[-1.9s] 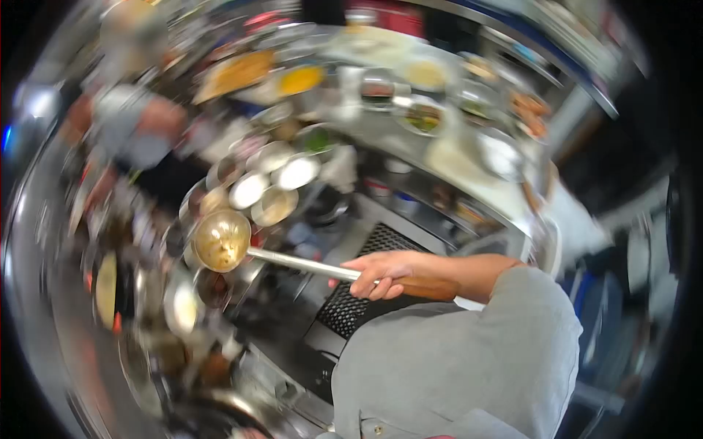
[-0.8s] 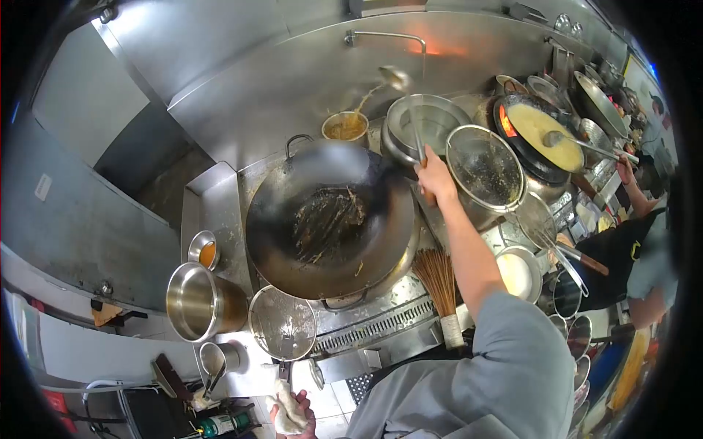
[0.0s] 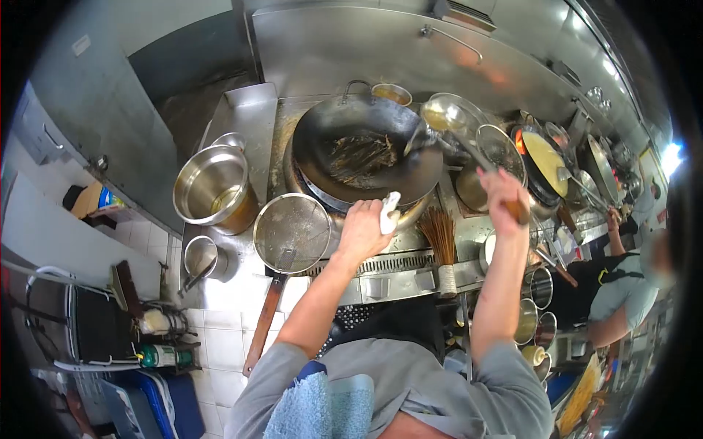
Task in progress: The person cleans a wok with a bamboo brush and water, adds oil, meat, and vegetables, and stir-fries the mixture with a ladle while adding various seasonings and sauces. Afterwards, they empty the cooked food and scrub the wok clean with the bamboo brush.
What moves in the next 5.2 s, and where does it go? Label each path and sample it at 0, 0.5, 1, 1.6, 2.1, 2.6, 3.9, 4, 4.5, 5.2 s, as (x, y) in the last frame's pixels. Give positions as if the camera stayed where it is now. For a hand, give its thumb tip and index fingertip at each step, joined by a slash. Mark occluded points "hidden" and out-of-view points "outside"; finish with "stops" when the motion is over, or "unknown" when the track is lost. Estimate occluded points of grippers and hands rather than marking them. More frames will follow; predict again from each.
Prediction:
long steel ladle with wooden handle: (470, 151) (463, 133) (474, 135) (377, 177) (340, 183) (353, 195) (297, 184) (290, 187) (298, 173) (193, 186)
white folded cloth: (389, 213) (391, 209) (390, 202) (351, 188) (334, 225) (314, 222) (270, 231) (248, 254) (303, 248) (205, 241)
bamboo wok brush: (442, 248) (442, 248) (442, 248) (442, 248) (475, 208) (383, 136) (452, 97) (429, 101) (443, 142) (375, 148)
left hand: (394, 222)/(382, 211) (396, 218)/(383, 209) (402, 212)/(388, 200) (349, 171)/(378, 172) (342, 213)/(345, 216) (311, 206)/(333, 209) (259, 241)/(266, 227) (249, 242)/(255, 233) (306, 254)/(299, 243) (214, 246)/(199, 238)
right hand: (505, 172)/(483, 167) (451, 149)/(452, 147) (495, 129)/(494, 134) (453, 230)/(440, 237) (478, 244)/(481, 224) (407, 154)/(401, 137) (462, 130)/(465, 109) (451, 148)/(451, 125) (465, 162)/(461, 137) (398, 161)/(391, 151)

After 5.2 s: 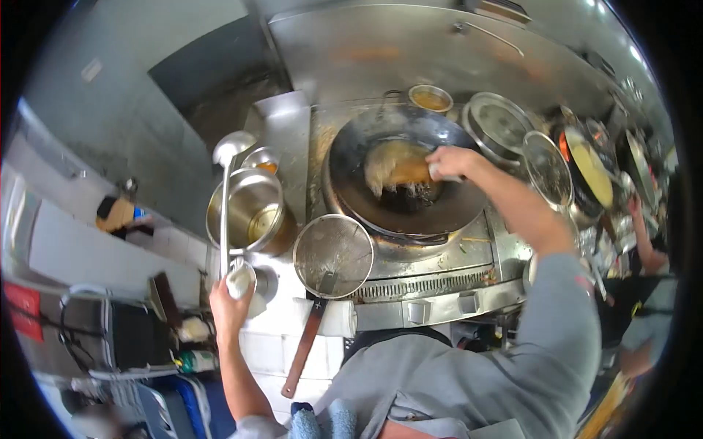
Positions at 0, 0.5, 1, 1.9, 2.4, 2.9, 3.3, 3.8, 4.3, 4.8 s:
long steel ladle with wooden handle: (225, 219) (232, 231) stops
white folded cloth: (242, 281) (242, 278) (314, 295) (428, 240) (366, 236) (373, 251) (379, 259) (383, 273) (383, 272) (405, 254)
large black wok: (408, 172) (408, 172) (408, 172) (408, 169) (380, 158) (372, 157) (366, 152) (363, 153) (372, 149) (400, 170)
bamboo wok brush: (418, 171) (400, 167) (437, 183) (468, 147) (419, 209) (494, 278) (496, 248) (464, 239) (477, 162) (497, 257)
left hand: (251, 286)/(236, 277) (250, 280)/(238, 270) (308, 286)/(318, 269) (428, 225)/(431, 225) (367, 223)/(370, 221) (373, 240)/(373, 230) (378, 250)/(370, 238) (387, 270)/(376, 258) (386, 269)/(374, 257) (402, 241)/(405, 239)
right hand: (444, 189)/(436, 174) (428, 182)/(429, 162) (459, 191)/(449, 172) (489, 164)/(483, 157) (442, 237)/(445, 209) (492, 308)/(494, 292) (497, 291)/(503, 268) (496, 252)/(481, 226) (519, 221)/(502, 191) (489, 289)/(502, 271)

